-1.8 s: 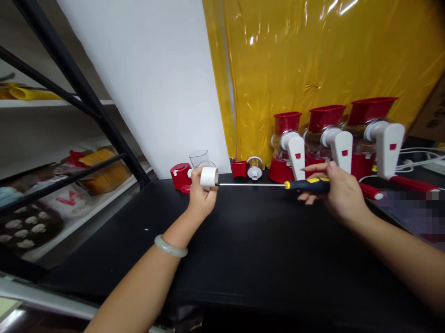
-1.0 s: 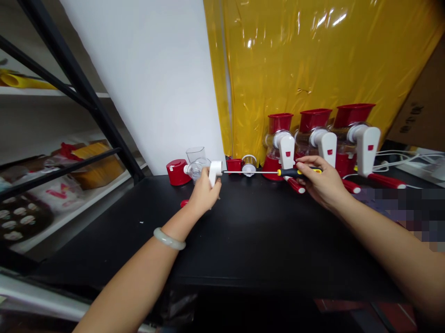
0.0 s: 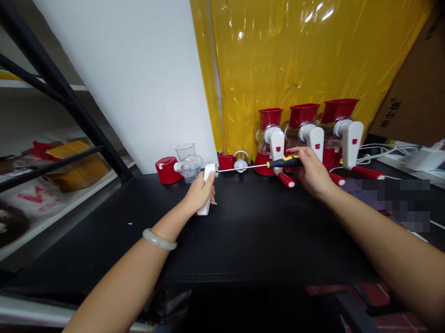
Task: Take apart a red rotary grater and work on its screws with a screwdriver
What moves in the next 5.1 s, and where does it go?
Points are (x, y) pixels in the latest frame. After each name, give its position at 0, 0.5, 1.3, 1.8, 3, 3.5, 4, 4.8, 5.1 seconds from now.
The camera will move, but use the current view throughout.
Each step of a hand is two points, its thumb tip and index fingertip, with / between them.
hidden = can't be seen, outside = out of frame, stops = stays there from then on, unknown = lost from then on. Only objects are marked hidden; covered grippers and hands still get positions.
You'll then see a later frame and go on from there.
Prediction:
right hand: (297, 151)/(290, 153) (289, 156)/(289, 155) (295, 152)/(292, 154) (297, 150)/(288, 159) (306, 146)/(292, 159) (295, 155)/(293, 154) (294, 152)/(292, 157) (293, 154)/(292, 154) (301, 148)/(292, 158)

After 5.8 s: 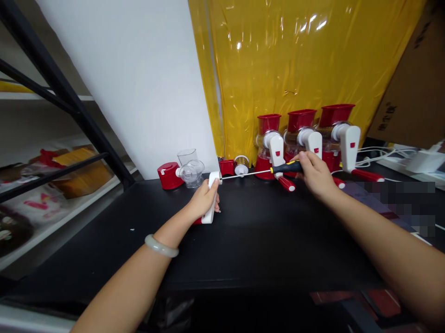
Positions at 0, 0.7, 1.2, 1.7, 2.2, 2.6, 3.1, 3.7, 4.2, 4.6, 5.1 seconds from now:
right hand: (300, 152)/(294, 162) (297, 153)/(295, 162) (294, 159)/(295, 157) (297, 153)/(297, 160) (310, 148)/(296, 158) (299, 155)/(297, 154) (295, 153)/(294, 159) (294, 155)/(294, 159) (295, 155)/(292, 163) (302, 151)/(294, 164) (292, 160)/(293, 159)

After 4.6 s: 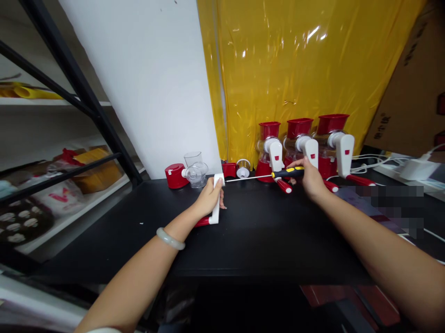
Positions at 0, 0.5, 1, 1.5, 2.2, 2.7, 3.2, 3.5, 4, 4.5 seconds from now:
right hand: (299, 156)/(291, 168) (290, 164)/(291, 163) (294, 157)/(293, 166) (294, 162)/(292, 163) (290, 163)/(290, 163) (290, 161)/(290, 165) (291, 160)/(290, 168) (295, 157)/(290, 165) (288, 163)/(290, 164) (290, 160)/(289, 168)

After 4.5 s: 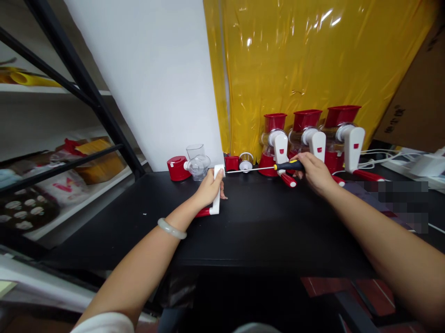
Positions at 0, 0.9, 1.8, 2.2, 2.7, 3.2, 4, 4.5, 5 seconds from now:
right hand: (295, 153)/(294, 161) (294, 156)/(296, 155) (291, 157)/(290, 158) (298, 151)/(292, 158) (294, 156)/(294, 153) (302, 149)/(293, 162) (297, 152)/(292, 159) (300, 152)/(294, 160) (292, 162)/(294, 157)

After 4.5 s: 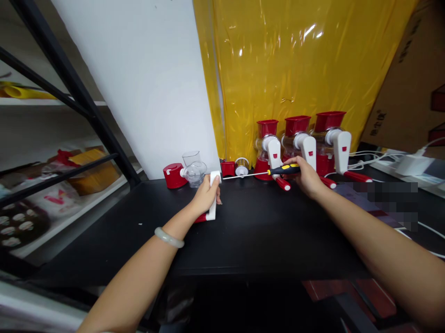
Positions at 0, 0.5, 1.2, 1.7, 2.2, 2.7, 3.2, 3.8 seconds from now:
right hand: (293, 157)/(288, 165) (286, 167)/(287, 162) (285, 161)/(286, 162) (289, 159)/(285, 165) (285, 161)/(288, 171) (294, 155)/(288, 163) (287, 161)/(289, 158) (289, 156)/(287, 165)

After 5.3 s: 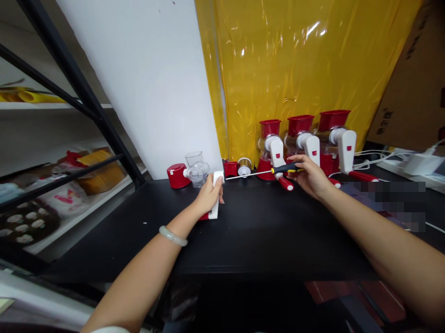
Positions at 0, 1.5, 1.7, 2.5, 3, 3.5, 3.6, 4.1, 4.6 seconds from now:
right hand: (293, 162)/(292, 160) (291, 162)/(291, 160) (297, 153)/(292, 163) (292, 155)/(292, 167) (296, 153)/(292, 166) (290, 161)/(292, 162) (293, 161)/(292, 162) (289, 160)/(291, 166) (286, 166)/(287, 170)

